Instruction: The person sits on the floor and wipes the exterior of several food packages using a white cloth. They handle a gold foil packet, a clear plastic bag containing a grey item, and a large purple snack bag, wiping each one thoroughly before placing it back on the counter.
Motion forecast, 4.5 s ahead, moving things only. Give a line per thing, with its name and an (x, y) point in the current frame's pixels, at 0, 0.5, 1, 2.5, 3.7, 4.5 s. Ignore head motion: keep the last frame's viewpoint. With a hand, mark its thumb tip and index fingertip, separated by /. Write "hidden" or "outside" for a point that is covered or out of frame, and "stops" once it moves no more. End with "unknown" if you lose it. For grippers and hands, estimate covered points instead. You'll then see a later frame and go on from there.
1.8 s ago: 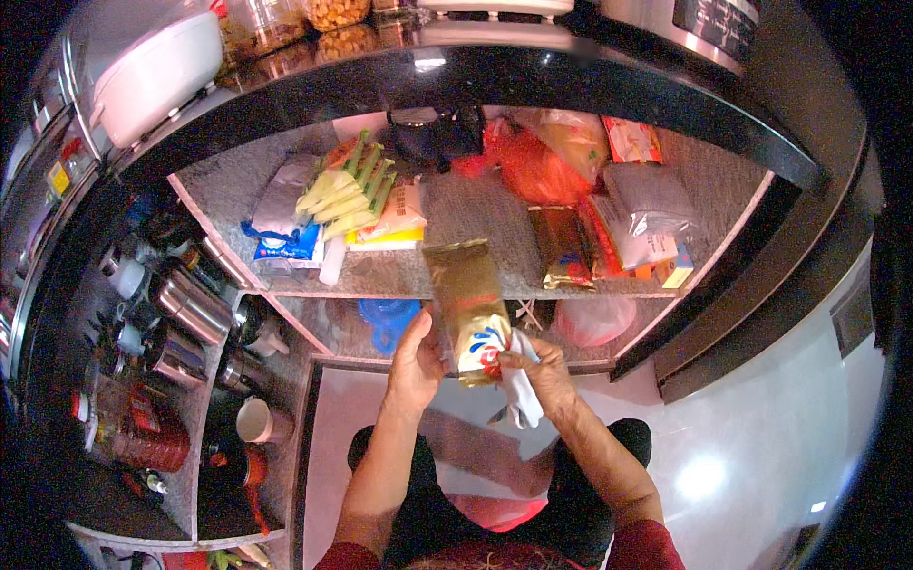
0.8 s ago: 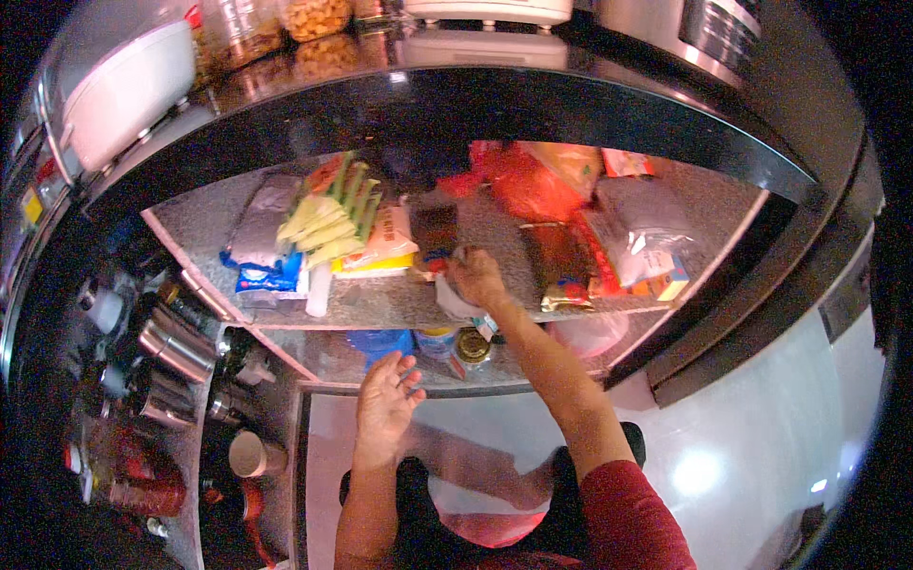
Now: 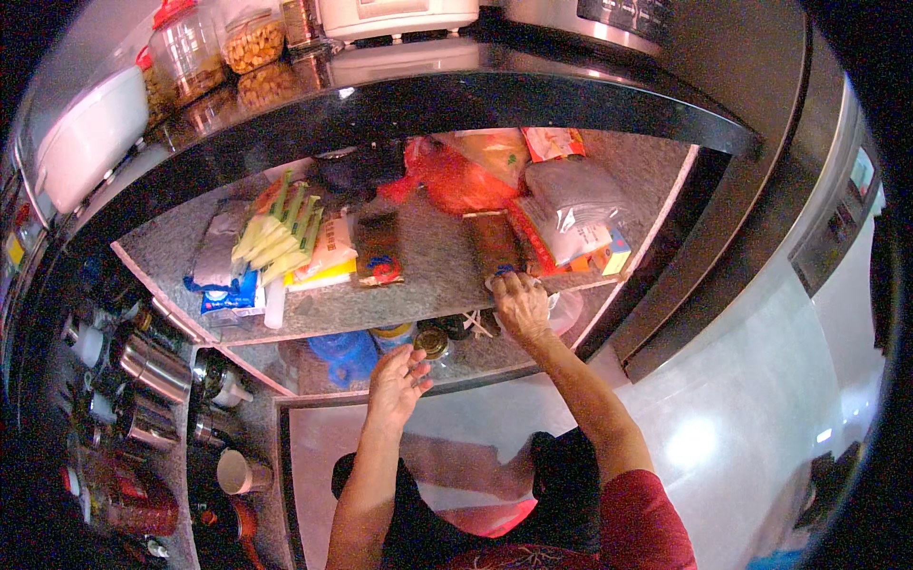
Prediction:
gold foil packet: (495, 248) (496, 260) (470, 347) (460, 370) (417, 354) (458, 354)
white cloth: (498, 285) (504, 292) (511, 418) (490, 313) (418, 430) (444, 375)
left hand: (402, 350)/(410, 349) (435, 342)/(442, 343) (468, 346)/(478, 336) (459, 374)/(452, 344) (393, 349)/(417, 337) (396, 357)/(448, 342)
right hand: (496, 293)/(497, 280) (507, 304)/(508, 291) (507, 403)/(501, 386) (499, 350)/(492, 315) (458, 454)/(429, 440) (464, 413)/(445, 389)

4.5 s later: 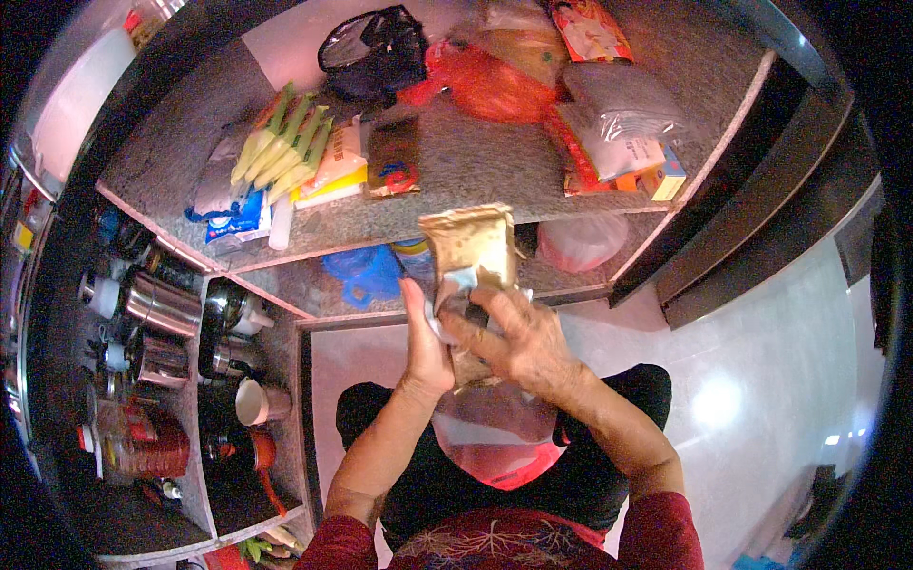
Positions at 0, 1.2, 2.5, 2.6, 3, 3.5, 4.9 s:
gold foil packet: (471, 278) (429, 267) (451, 303) (448, 301) (462, 312) (471, 317) (484, 326)
white cloth: (452, 302) (438, 325) (472, 263) (460, 284) (481, 261) (501, 240) (523, 223)
left hand: (398, 279)/(463, 262) (409, 282)/(430, 267) (426, 289)/(461, 269) (423, 286)/(464, 264) (438, 305)/(473, 285) (465, 339)/(492, 296) (478, 349)/(495, 296)
right hand: (475, 350)/(452, 320) (463, 365)/(441, 331) (486, 294)/(475, 265) (479, 312)/(463, 285) (487, 303)/(480, 266) (517, 279)/(504, 236) (513, 273)/(504, 237)

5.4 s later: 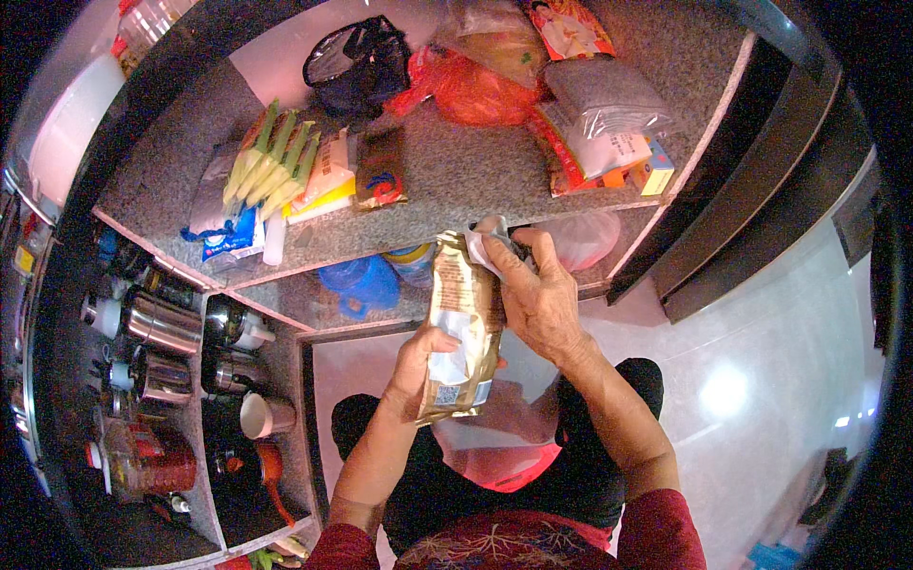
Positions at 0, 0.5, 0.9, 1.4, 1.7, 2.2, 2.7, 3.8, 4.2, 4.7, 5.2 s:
gold foil packet: (462, 326) (421, 299) (458, 316) (433, 297) (473, 327) (479, 323) (430, 300) (421, 290) (398, 286) (406, 280) (427, 285)
white cloth: (489, 244) (424, 319) (487, 247) (458, 312) (507, 259) (532, 270) (473, 307) (515, 299) (489, 326) (430, 291) (477, 269)
left hand: (451, 342)/(480, 307) (394, 316)/(437, 283) (457, 317)/(456, 292) (446, 309)/(445, 280) (479, 331)/(476, 299) (481, 331)/(484, 312) (448, 303)/(437, 281) (419, 283)/(440, 271) (396, 281)/(420, 266) (405, 292)/(446, 276) (407, 286)/(448, 271)
right hand: (498, 287)/(484, 248) (460, 353)/(434, 315) (493, 282)/(493, 235) (479, 350)/(456, 311) (504, 272)/(507, 229) (530, 244)/(527, 227) (481, 311)/(488, 307) (520, 268)/(530, 243) (488, 334)/(492, 321) (455, 332)/(432, 295) (495, 298)/(490, 243)

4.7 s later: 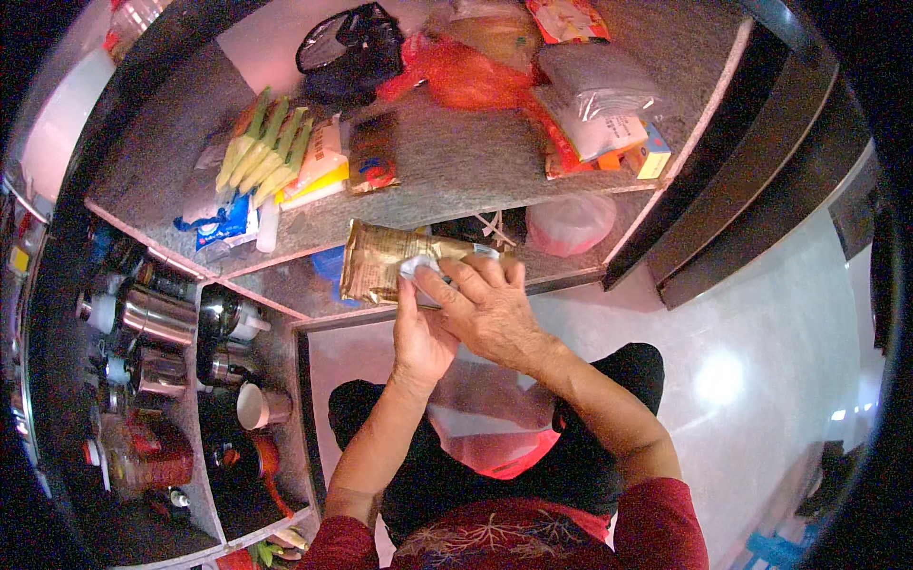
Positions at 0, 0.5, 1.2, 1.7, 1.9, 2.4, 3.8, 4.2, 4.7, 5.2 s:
gold foil packet: (399, 264) (415, 270) (426, 283) (429, 277) (433, 283) (423, 255) (444, 290) (394, 275) (418, 280) (447, 300)
white cloth: (424, 274) (471, 250) (489, 256) (482, 279) (486, 292) (456, 266) (461, 231) (481, 275) (434, 253) (465, 286)
left hand: (398, 276)/(440, 259) (401, 269)/(442, 254) (447, 291)/(442, 273) (454, 300)/(448, 269) (450, 303)/(445, 272) (416, 280)/(423, 261) (446, 290)/(449, 266) (385, 268)/(391, 248) (397, 270)/(434, 250) (441, 298)/(453, 277)
right hand: (449, 315)/(426, 277) (490, 280)/(484, 224) (506, 279)/(487, 233) (472, 283)/(478, 238) (478, 305)/(475, 257) (474, 304)/(475, 270) (486, 272)/(478, 231) (489, 315)/(489, 284) (456, 312)/(441, 275) (484, 298)/(462, 261)

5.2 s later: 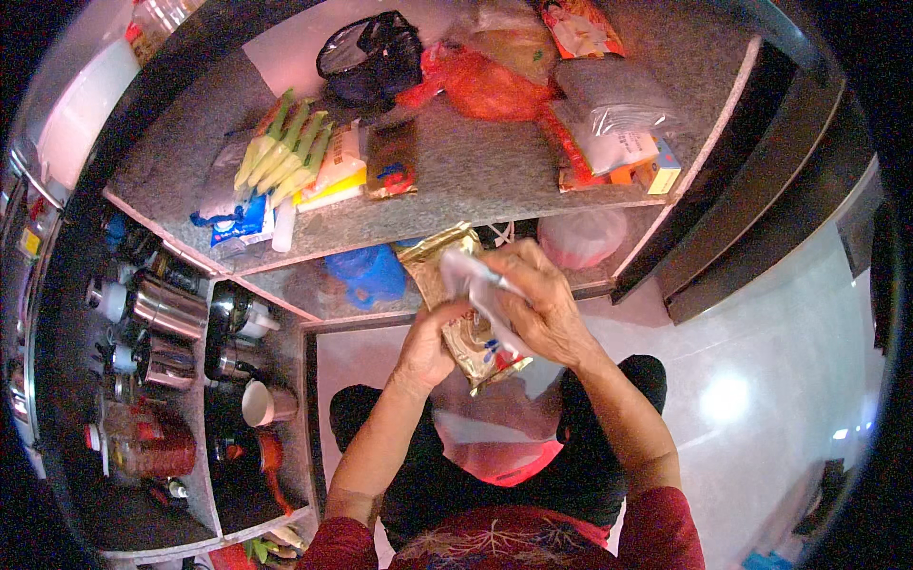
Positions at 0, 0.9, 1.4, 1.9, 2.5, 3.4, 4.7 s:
gold foil packet: (459, 306) (420, 283) (429, 292) (442, 208) (407, 145) (386, 155) (386, 155)
white cloth: (478, 294) (444, 354) (527, 368) (508, 296) (467, 187) (543, 186) (613, 207)
clear plastic bag with grey item: (612, 95) (612, 95) (612, 95) (612, 95) (612, 95) (612, 95) (615, 127)
left hand: (453, 305)/(465, 285) (386, 274)/(422, 262) (422, 284)/(434, 269) (387, 276)/(404, 263) (349, 291)/(360, 284) (367, 284)/(376, 280) (442, 276)/(453, 274)
right hand: (496, 306)/(476, 269) (487, 372)/(455, 365) (486, 344)/(488, 331) (484, 263)/(481, 260) (437, 168)/(434, 165) (546, 160)/(556, 143) (632, 170)/(635, 176)

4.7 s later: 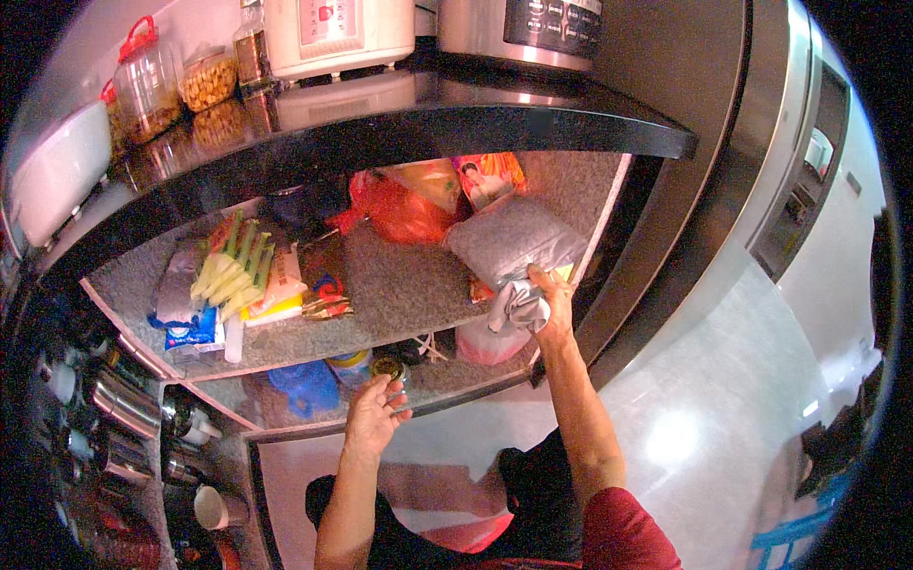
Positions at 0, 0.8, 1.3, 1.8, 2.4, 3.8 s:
white cloth: (516, 306) (492, 384) (422, 329) (373, 367) (446, 335) (395, 421)
clear plastic bag with grey item: (514, 242) (395, 367) (391, 375) (423, 363) (399, 377) (374, 369)
left hand: (379, 381)/(388, 379) (377, 394)/(366, 367) (407, 404)/(385, 373) (412, 410)/(384, 371) (395, 403)/(379, 376) (326, 376)/(349, 365)
right hand: (530, 274)/(533, 278) (474, 348)/(471, 350) (428, 377)/(423, 362) (387, 407)/(375, 386) (447, 331)/(452, 319) (405, 450)/(392, 442)

